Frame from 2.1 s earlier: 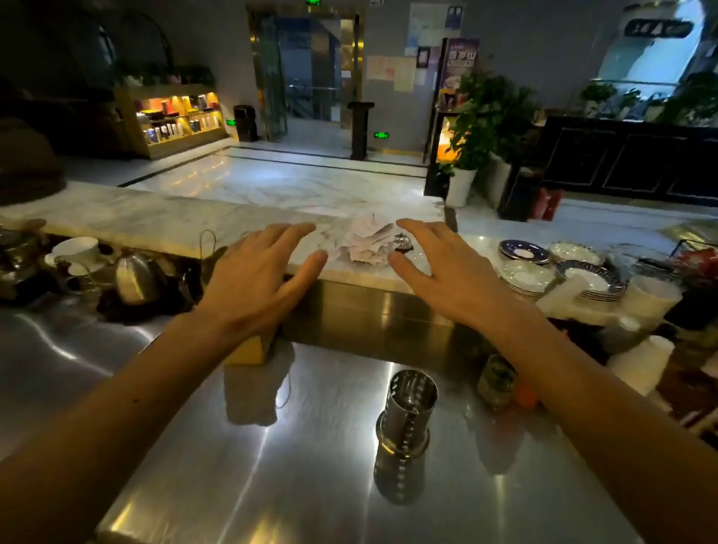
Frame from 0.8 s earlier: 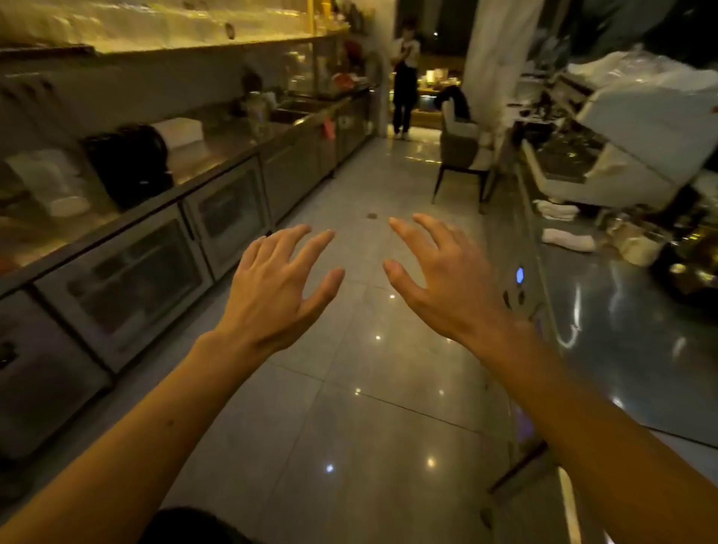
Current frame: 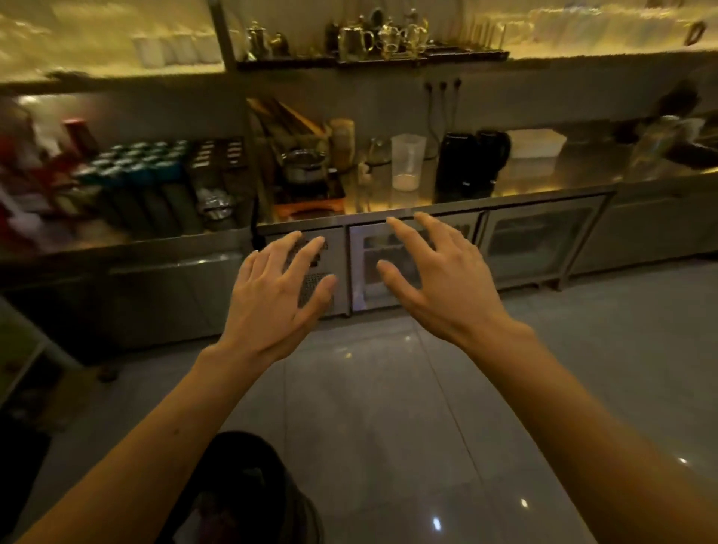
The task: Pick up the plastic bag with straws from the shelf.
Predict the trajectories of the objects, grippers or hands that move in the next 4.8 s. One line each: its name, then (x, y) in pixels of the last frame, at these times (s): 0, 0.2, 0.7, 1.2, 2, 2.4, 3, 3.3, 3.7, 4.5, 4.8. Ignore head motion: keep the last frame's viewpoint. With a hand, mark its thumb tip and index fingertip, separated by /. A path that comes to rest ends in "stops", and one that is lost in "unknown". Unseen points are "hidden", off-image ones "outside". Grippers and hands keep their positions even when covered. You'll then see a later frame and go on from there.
clear plastic bag of black straws: (67, 74) (67, 74) (67, 74) (67, 74) (67, 74) (67, 74) (67, 74) (71, 64) (58, 60) (38, 67) (41, 83)
left hand: (322, 268)/(309, 235) (279, 233)/(263, 212) (198, 149)/(183, 139) (173, 109)/(158, 101) (48, 77)/(37, 71) (43, 60)/(38, 55) (68, 62)/(55, 62) (68, 64)/(62, 66) (62, 66)/(61, 68) (47, 84)/(54, 79) (53, 101)/(61, 95)
right hand: (376, 257)/(386, 211) (321, 222)/(325, 186) (223, 141)/(221, 117) (187, 99)/(183, 78) (66, 67)/(64, 47) (65, 60)/(68, 43) (82, 55)/(103, 52) (86, 67)/(101, 57) (82, 66)/(89, 45) (65, 79)/(69, 75) (67, 98)/(78, 97)

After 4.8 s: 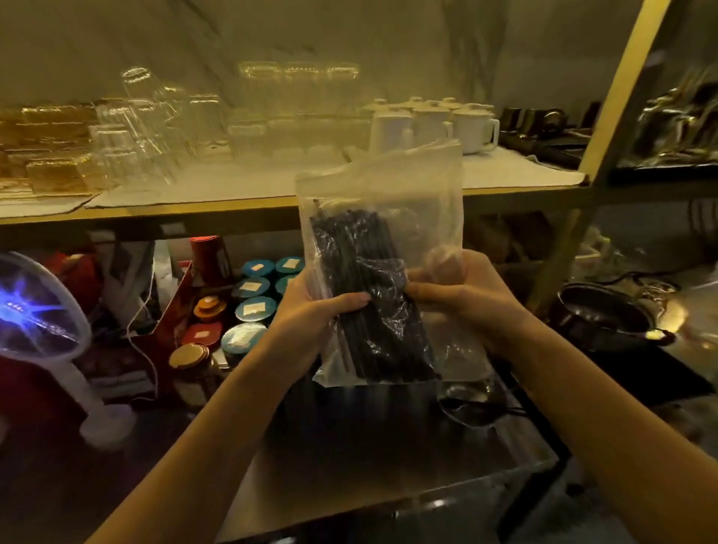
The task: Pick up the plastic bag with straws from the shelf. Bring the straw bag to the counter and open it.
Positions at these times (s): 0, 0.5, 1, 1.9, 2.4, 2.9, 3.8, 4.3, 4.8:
clear plastic bag of black straws: (388, 271) outside hidden hidden hidden hidden hidden hidden hidden
left hand: (384, 309)/(371, 271) outside unknown
right hand: (422, 299)/(425, 285) outside unknown

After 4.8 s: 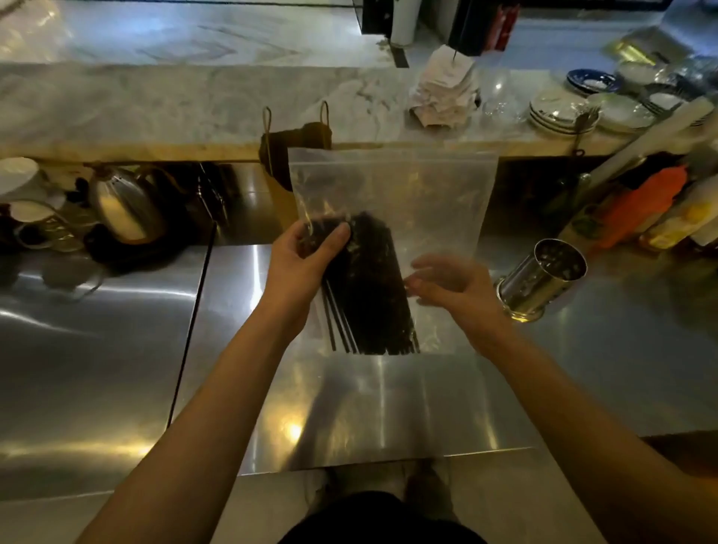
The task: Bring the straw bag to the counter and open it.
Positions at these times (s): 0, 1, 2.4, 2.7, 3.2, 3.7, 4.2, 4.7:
clear plastic bag of black straws: (389, 254) (414, 284) (439, 287) (440, 288) (440, 286) (432, 284) (428, 283) (422, 288)
left hand: (344, 235)/(339, 227) (368, 253)/(368, 251) (428, 274)/(421, 267) (426, 272)/(426, 270) (422, 278)/(426, 279) (422, 282)/(433, 270) (430, 279)/(435, 273) (395, 275)/(399, 270)
right hand: (416, 280)/(415, 262) (451, 240)/(448, 235) (432, 265)/(422, 280) (434, 270)/(425, 281) (436, 270)/(428, 286) (439, 274)/(432, 283) (436, 280)/(432, 286) (452, 277)/(448, 286)

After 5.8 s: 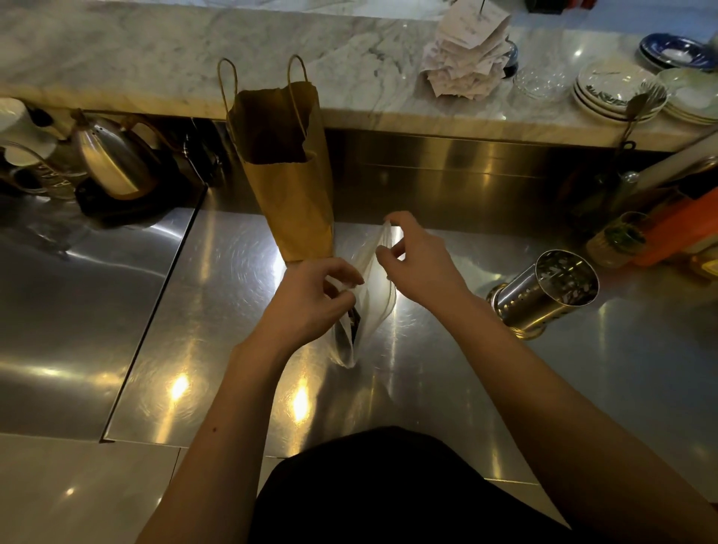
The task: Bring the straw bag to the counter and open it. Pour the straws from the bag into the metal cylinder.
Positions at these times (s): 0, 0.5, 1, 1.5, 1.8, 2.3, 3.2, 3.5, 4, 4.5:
clear plastic bag of black straws: (365, 297) (358, 297) (369, 286) (369, 291) (364, 289) (370, 286) (439, 300) (432, 304) (403, 297) (420, 252)
left hand: (351, 285)/(359, 272) (360, 245)/(364, 240) (346, 258)/(344, 260) (344, 294)/(343, 278) (304, 265)/(318, 249) (331, 256)/(335, 241) (443, 357)/(389, 291) (428, 348)/(418, 328) (370, 302)/(384, 298) (411, 318)/(398, 285)
right hand: (378, 246)/(385, 219) (382, 246)/(379, 238) (405, 235)/(413, 230) (400, 285)/(400, 252) (426, 280)/(422, 254) (406, 267)/(410, 249) (480, 306)/(484, 280) (490, 322)/(485, 302) (448, 338)/(458, 320) (478, 281)/(470, 283)

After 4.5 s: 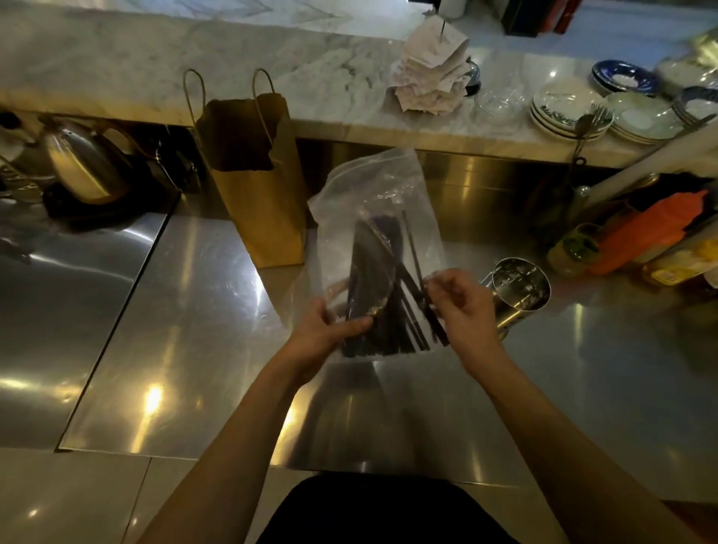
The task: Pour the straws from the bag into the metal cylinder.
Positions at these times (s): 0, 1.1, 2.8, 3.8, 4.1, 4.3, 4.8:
clear plastic bag of black straws: (378, 258) (392, 200) (434, 250) (505, 243) (534, 255) (555, 262) (604, 280)
left hand: (367, 321)/(360, 289) (391, 285)/(385, 264) (440, 294)/(431, 287) (510, 282)/(497, 267) (529, 282)/(512, 270) (517, 279)/(502, 271) (534, 296)/(522, 285)
right hand: (432, 286)/(425, 288) (470, 276)/(475, 261) (491, 248)/(479, 255) (548, 331)/(546, 310) (572, 327)/(569, 319) (608, 322)/(609, 316) (661, 346)/(634, 319)

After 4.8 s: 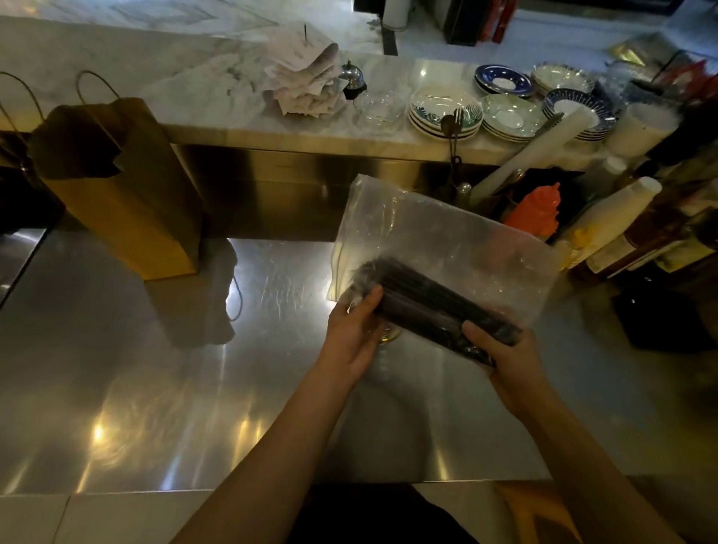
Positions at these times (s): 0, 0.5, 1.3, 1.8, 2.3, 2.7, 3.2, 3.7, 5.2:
clear plastic bag of black straws: (440, 273) (488, 251) (494, 238) (498, 234) (499, 236) (492, 241) (500, 245) (504, 244) (495, 250)
single black straw: hidden hidden hidden hidden hidden hidden (360, 254) (360, 254) (341, 265)
left hand: (382, 292)/(380, 282) (389, 290)/(371, 278) (394, 287)/(401, 291) (393, 280)/(381, 269) (449, 275)/(450, 274) (444, 276)/(448, 273) (451, 281)/(448, 278) (444, 284)/(448, 280) (331, 277)/(330, 269)
right hand: (472, 333)/(471, 309) (527, 299)/(519, 278) (553, 281)/(530, 261) (555, 275)/(532, 255) (536, 272)/(546, 252) (530, 276)/(537, 258) (539, 283)/(532, 270) (542, 282)/(537, 266) (527, 295)/(530, 279)

